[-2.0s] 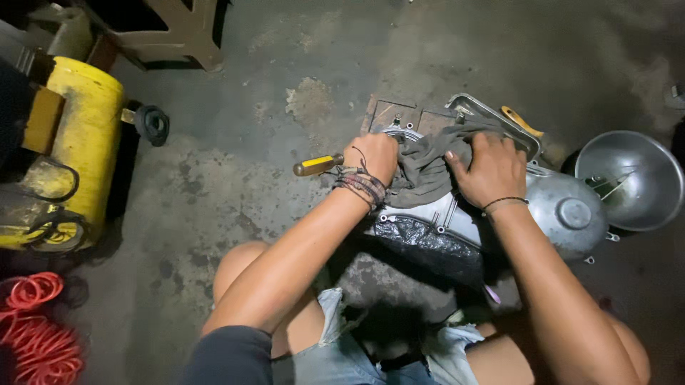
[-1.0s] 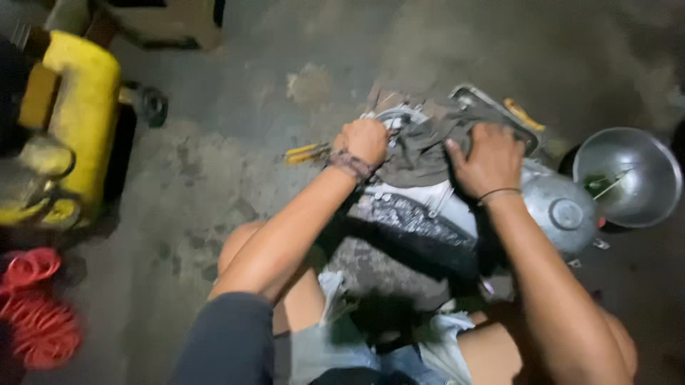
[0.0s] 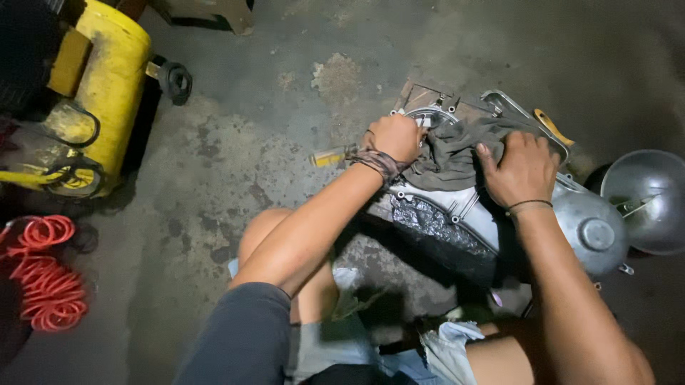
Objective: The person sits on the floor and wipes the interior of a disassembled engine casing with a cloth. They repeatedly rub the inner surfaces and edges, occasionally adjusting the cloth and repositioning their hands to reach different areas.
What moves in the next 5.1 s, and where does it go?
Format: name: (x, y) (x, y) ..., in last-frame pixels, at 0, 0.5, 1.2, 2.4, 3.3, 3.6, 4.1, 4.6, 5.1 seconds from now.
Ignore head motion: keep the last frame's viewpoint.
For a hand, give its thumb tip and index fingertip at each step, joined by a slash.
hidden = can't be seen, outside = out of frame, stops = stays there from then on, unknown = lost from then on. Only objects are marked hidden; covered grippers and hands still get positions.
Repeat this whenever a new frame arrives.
yellow-handled screwdriver: (333, 156) (345, 140) (319, 174) (333, 180) (333, 181) (318, 156) (343, 116) (337, 121) (337, 137)
grey cloth rag: (452, 154) (456, 154) (428, 154) (581, 132) (495, 147) (485, 156) stops
left hand: (415, 128)/(407, 137) (418, 124)/(414, 136) (405, 126)/(389, 121) (408, 131)/(391, 118) (408, 131)/(391, 121) (419, 126)/(399, 118) (433, 133)/(420, 132) stops
right hand: (479, 147)/(507, 150) (478, 148)/(508, 149) (436, 156)/(460, 122) (596, 101)/(601, 107) (515, 149)/(520, 140) (507, 163)/(519, 156) (499, 156)/(512, 150) stops

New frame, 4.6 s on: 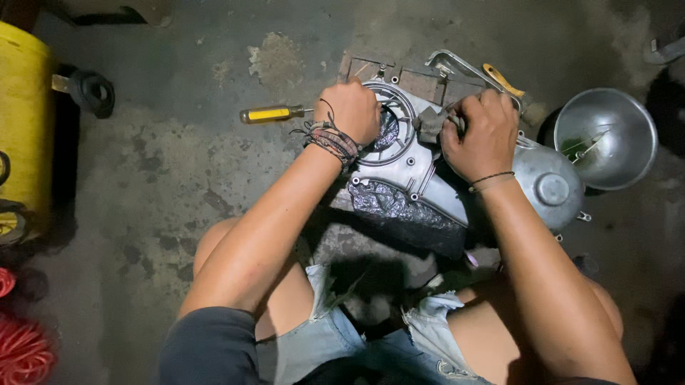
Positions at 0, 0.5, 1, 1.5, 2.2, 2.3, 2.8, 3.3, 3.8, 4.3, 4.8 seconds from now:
yellow-handled screwdriver: (272, 114) (276, 131) (274, 135) (274, 142) (273, 138) (274, 138) (277, 137) (277, 137) (258, 144) (279, 174) (285, 173)
grey cloth rag: (433, 126) (434, 123) (433, 124) (434, 123) (434, 122) (434, 122) (433, 121) (433, 121) (435, 121) (419, 85) (408, 88)
left hand: (374, 107)/(360, 108) (378, 107)/(361, 110) (365, 109)/(359, 115) (350, 103)/(352, 110) (348, 101)/(348, 102) (349, 100)/(347, 102) (351, 100)/(352, 107) (355, 99)/(354, 106) (348, 65)/(337, 87) (348, 97)/(330, 97) (353, 99)/(337, 98)
right hand: (448, 126)/(461, 117) (449, 126)/(460, 117) (450, 125)/(461, 117) (452, 124)/(462, 116) (452, 121)/(463, 116) (452, 123)/(465, 115) (452, 121)/(464, 116) (452, 123)/(466, 116) (452, 120)/(464, 115) (417, 87)/(428, 77) (408, 99)/(412, 80)

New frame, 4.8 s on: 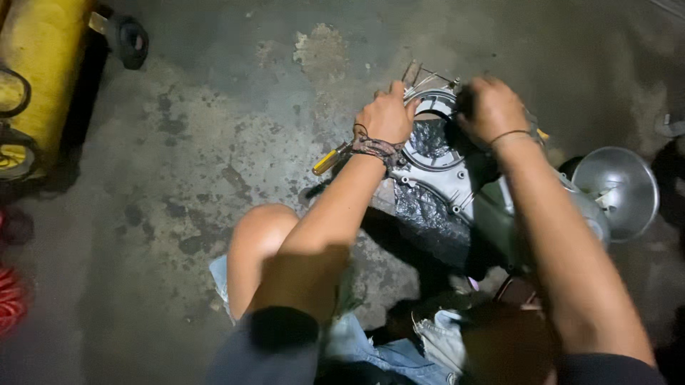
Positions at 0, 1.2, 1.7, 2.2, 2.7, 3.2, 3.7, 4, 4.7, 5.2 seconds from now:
yellow-handled screwdriver: (330, 160) (330, 156) (325, 153) (338, 149) (348, 148) (347, 145) (346, 147) (355, 151) (333, 159) (335, 162)
grey cloth rag: (464, 103) (483, 125) (487, 92) (491, 98) (485, 101) (487, 103) (486, 97) (492, 99) (466, 88) (540, 114)
left hand: (416, 101)/(398, 97) (416, 97)/(400, 92) (415, 100)/(398, 95) (442, 114)/(431, 109) (436, 119)/(429, 128) (433, 113)/(429, 123) (428, 107)/(428, 118) (449, 115)/(446, 120) (425, 88)/(406, 81) (412, 94)/(409, 67)
right hand: (462, 113)/(470, 95) (481, 141)/(485, 108) (525, 60)/(524, 66) (485, 104)/(511, 98) (482, 106)/(508, 105) (481, 107)/(507, 106) (483, 103)/(508, 105) (492, 95)/(512, 106) (469, 82)/(478, 79) (532, 91)/(545, 96)

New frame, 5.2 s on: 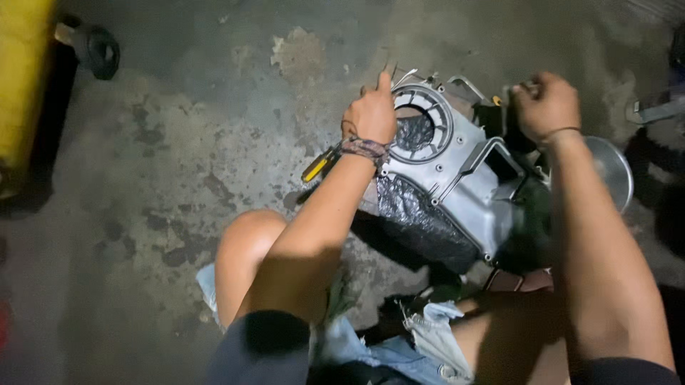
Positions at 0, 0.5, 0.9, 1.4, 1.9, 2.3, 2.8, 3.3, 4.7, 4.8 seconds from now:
yellow-handled screwdriver: (318, 167) (306, 149) (314, 162) (339, 170) (343, 183) (342, 182) (340, 184) hidden (315, 166) (324, 162)
grey cloth rag: (516, 109) (480, 97) (445, 94) (447, 105) stops
left hand: (390, 95)/(385, 69) (411, 101)/(399, 100) (416, 124)/(411, 128) (421, 116)/(416, 127) (420, 116)/(418, 130) (421, 117)/(418, 125) (421, 119)/(416, 126) (420, 122)/(416, 128) (418, 126)/(405, 134) (418, 120)/(409, 128)
right hand: (506, 87)/(519, 91) (485, 76)/(495, 73) (438, 99)/(457, 93) (449, 96)/(459, 91) (448, 101)/(461, 97) stops

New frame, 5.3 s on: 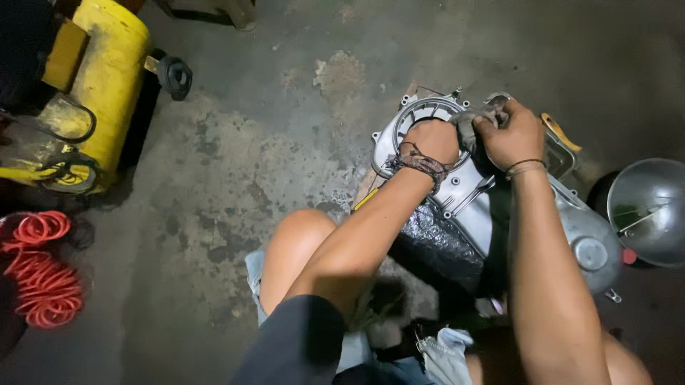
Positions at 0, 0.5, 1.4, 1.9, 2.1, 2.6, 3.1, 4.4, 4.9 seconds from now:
yellow-handled screwdriver: (367, 198) (354, 176) (370, 61) (400, 40) (358, 85) (335, 128) (315, 165) (311, 167) (307, 175)
grey cloth rag: (473, 124) (478, 124) (482, 120) (488, 117) (491, 125) (531, 107) (470, 120) (478, 143) (509, 147)
left hand: (448, 133)/(444, 145) (452, 141)/(443, 147) (455, 123)/(439, 130) (467, 123)/(461, 122) (464, 119)/(450, 116) (417, 91)/(396, 103) (412, 116)/(398, 122) (414, 111)/(390, 124) (413, 114)/(390, 125)
right hand: (479, 119)/(494, 114) (481, 116)/(495, 111) (481, 119)/(494, 117) (480, 118)/(495, 115) (497, 111)/(508, 111) (560, 89)/(560, 95) (462, 146)/(464, 142) (469, 163)/(463, 154) (513, 165)/(536, 153)

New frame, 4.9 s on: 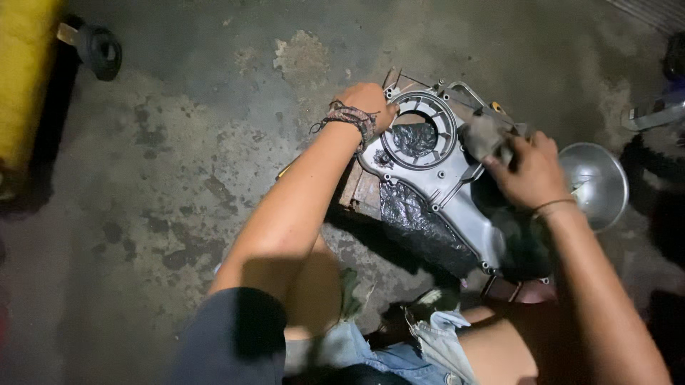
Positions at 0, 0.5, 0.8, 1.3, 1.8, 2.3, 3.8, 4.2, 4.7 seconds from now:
yellow-handled screwdriver: (286, 170) (272, 160) (279, 163) (290, 168) (301, 173) (326, 170) (318, 179) (314, 158) (370, 53)
grey cloth rag: (487, 138) (478, 139) (471, 131) (449, 137) (442, 139) (457, 131) stops
silver engine casing: (469, 179) (466, 178) (486, 166) (492, 169) (492, 164) (500, 166) stops
left hand: (397, 104)/(373, 115) (390, 117)/(365, 125) (390, 159)/(359, 162) (392, 163)/(355, 149) (417, 153)/(402, 157) (425, 153)/(413, 156) (420, 152)/(409, 157) (420, 158)/(410, 160) (437, 151)/(426, 153)
right hand: (492, 156)/(510, 144) (497, 170)/(500, 142) (504, 136)/(497, 117) (458, 158)/(462, 142) (452, 157)/(461, 146) stops

